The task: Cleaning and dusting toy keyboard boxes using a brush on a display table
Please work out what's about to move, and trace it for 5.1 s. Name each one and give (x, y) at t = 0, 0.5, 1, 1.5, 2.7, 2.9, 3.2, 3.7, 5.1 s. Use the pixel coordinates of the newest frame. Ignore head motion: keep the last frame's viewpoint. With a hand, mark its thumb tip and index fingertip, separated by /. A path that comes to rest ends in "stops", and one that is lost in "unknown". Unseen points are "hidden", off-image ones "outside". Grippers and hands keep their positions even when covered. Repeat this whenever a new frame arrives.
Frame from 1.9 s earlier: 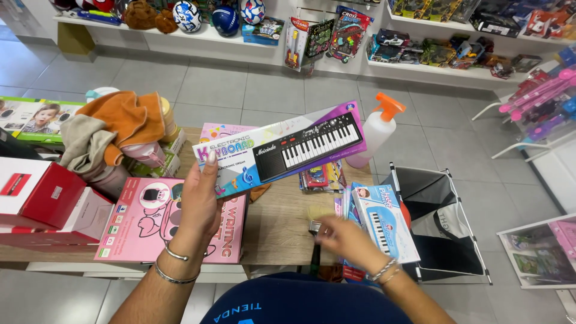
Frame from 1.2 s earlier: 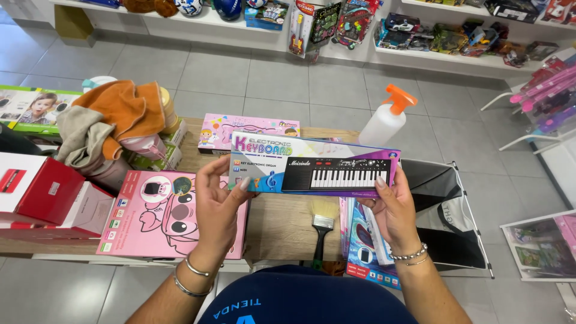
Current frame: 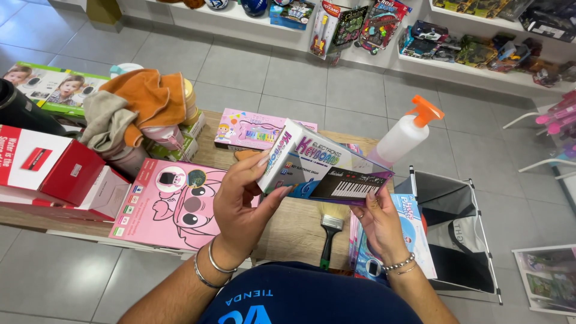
purple and white electronic keyboard box: (326, 168) (328, 163) (340, 159) (336, 153) (330, 162) (330, 163) (330, 161) (333, 162) (339, 164)
left hand: (287, 188)/(263, 166) (271, 170)/(253, 142) (269, 162)/(257, 128) (253, 152)/(243, 139) (249, 158)/(243, 143) (251, 160)/(244, 144) (247, 161)/(237, 148) (247, 161)/(245, 146) (263, 168)/(250, 137)
right hand: (370, 191)/(369, 175) (387, 187)/(388, 171) (408, 179)/(429, 154) (409, 176)/(437, 145) (403, 184)/(434, 153) (404, 187)/(436, 155) (407, 186)/(434, 159) (407, 189)/(429, 159) (427, 179)/(441, 164)

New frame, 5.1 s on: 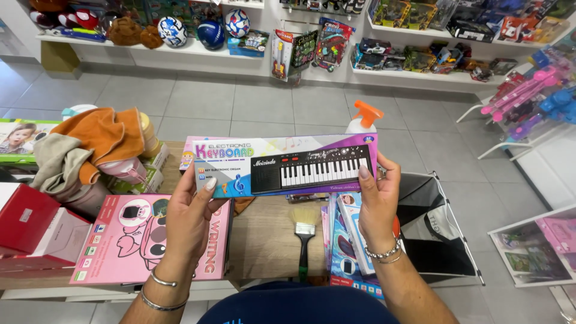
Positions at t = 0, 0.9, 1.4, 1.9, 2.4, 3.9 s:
purple and white electronic keyboard box: (285, 167) (281, 161) (207, 156) (195, 213) (178, 232) (181, 231)
pink toy piano box: (186, 153) (186, 153) (186, 153) (186, 153) (205, 150) (217, 150)
left hand: (215, 181)/(200, 155) (215, 177)/(218, 164) (154, 185)/(154, 179) (132, 229)/(145, 221) (117, 234)/(99, 231) (208, 188)/(200, 163)
right hand: (365, 169)/(377, 154) (363, 161)/(372, 143) (282, 231)/(282, 206) (271, 183)/(280, 142) (257, 181)/(257, 133) (301, 194)/(318, 142)

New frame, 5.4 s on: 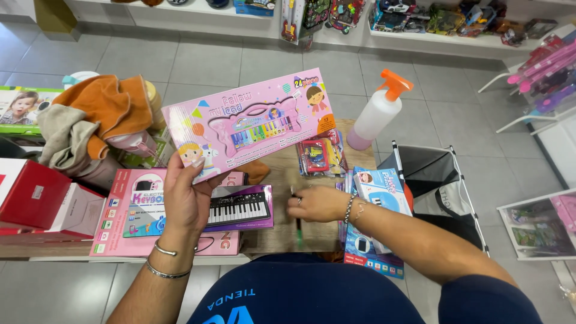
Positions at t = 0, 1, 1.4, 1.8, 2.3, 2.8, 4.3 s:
pink toy piano box: (249, 125) (294, 127) (292, 135) (280, 133) (276, 116) (290, 109) (271, 163)
paintbrush with green and black handle: (297, 216) (321, 151) (339, 151) (354, 140) (304, 172) (289, 206) (493, 193)
left hand: (201, 160)/(197, 144) (236, 173)/(228, 146) (242, 191)/(227, 172) (222, 192)/(204, 180) (228, 169)/(216, 152) (227, 165)/(236, 157) (198, 182)/(214, 156)
right hand: (300, 213)/(296, 212) (314, 166)/(315, 147) (330, 156)/(320, 135) (346, 144)/(343, 132) (296, 185)/(293, 171) (284, 225)/(277, 208) (476, 196)/(453, 189)

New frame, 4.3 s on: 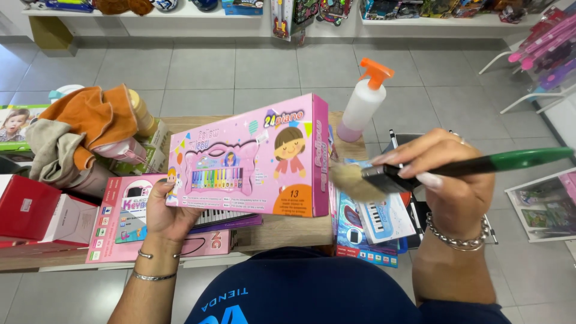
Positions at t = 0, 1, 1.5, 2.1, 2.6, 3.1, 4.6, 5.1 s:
pink toy piano box: (245, 160) (232, 142) (245, 134) (238, 137) (220, 118) (249, 140) (237, 143) (245, 146)
paintbrush with green and black handle: (423, 173) (260, 166) (296, 101) (339, 65) (286, 224) (293, 220) stops
left hand: (175, 185)/(191, 158) (230, 177)/(209, 149) (241, 197)/(247, 187) (194, 220)/(169, 199) (153, 161)/(154, 146) (157, 156)/(165, 139) (152, 160)/(159, 144) (171, 151)/(186, 142)
right hand: (426, 178)/(404, 172) (255, 172)/(251, 171) (284, 110)/(280, 100) (328, 59)/(331, 58) (283, 224)/(280, 222) (363, 144)/(355, 118) (331, 153)/(327, 122) (343, 152)/(336, 135)

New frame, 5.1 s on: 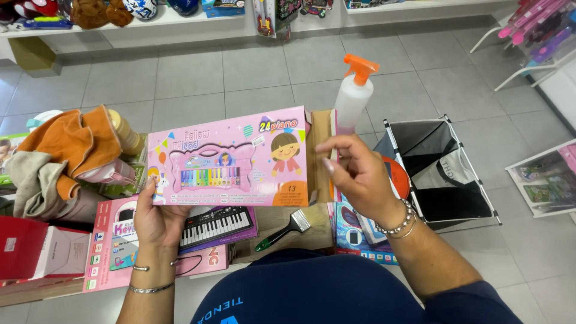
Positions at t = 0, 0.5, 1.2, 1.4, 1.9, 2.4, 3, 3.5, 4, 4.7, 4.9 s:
pink toy piano box: (229, 159) (228, 153) (216, 156) (215, 152) (220, 156) (225, 159) (238, 159) (206, 155) (204, 156) (231, 154) (244, 151)
pink toy piano with rainbow keys: hidden hidden hidden hidden hidden hidden (338, 114) (327, 125) (373, 111) (387, 146) (304, 181)
left hand: (151, 175)/(167, 163) (147, 183)/(153, 162) (135, 190)/(128, 161) (134, 186)/(127, 159) (142, 192)/(131, 156) (136, 188)/(131, 159) (152, 186)/(148, 157) (125, 195)/(123, 170) (127, 198)/(128, 174) (158, 186)/(136, 158) (175, 186)/(149, 153)
right hand: (326, 161)/(319, 143) (324, 143)/(319, 137) (295, 144)/(298, 135) (295, 142)/(299, 131) (305, 142)/(307, 134) (313, 145)/(310, 141) (337, 140)/(333, 136) (406, 105)/(397, 112) (445, 98)/(437, 86) (445, 132)/(491, 140) (390, 222)/(399, 199)

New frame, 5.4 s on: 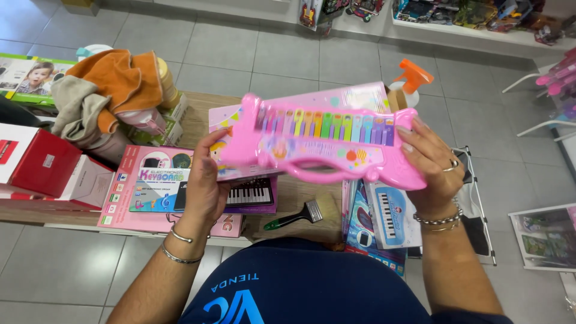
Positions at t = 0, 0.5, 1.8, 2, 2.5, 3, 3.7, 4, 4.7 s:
pink toy piano box: (301, 126) (312, 121) (274, 98) (280, 96) (290, 104) (286, 106) (287, 107) (273, 106) (285, 105)
paintbrush with green and black handle: (303, 214) (303, 214) (303, 214) (302, 213) (304, 207) (302, 207) (298, 224) (346, 187) (318, 171)
pink toy piano with rainbow keys: (322, 141) (281, 149) (269, 129) (273, 128) (278, 132) (274, 133) (279, 138) (272, 136) (283, 136)
left hand: (199, 156)/(219, 130) (250, 159)/(228, 133) (202, 145)/(206, 127) (205, 141)/(210, 126) (209, 141)/(218, 127) (208, 142)/(215, 128) (213, 147)/(215, 135) (208, 145)/(208, 138) (223, 148)/(223, 142)
right hand: (390, 151)/(395, 149) (294, 223)/(290, 211) (305, 215)/(312, 195) (309, 225)/(322, 204) (315, 220)/(324, 209) (323, 216)/(323, 209) (295, 218)/(295, 218) (343, 189)/(348, 183) (315, 174)/(318, 168)

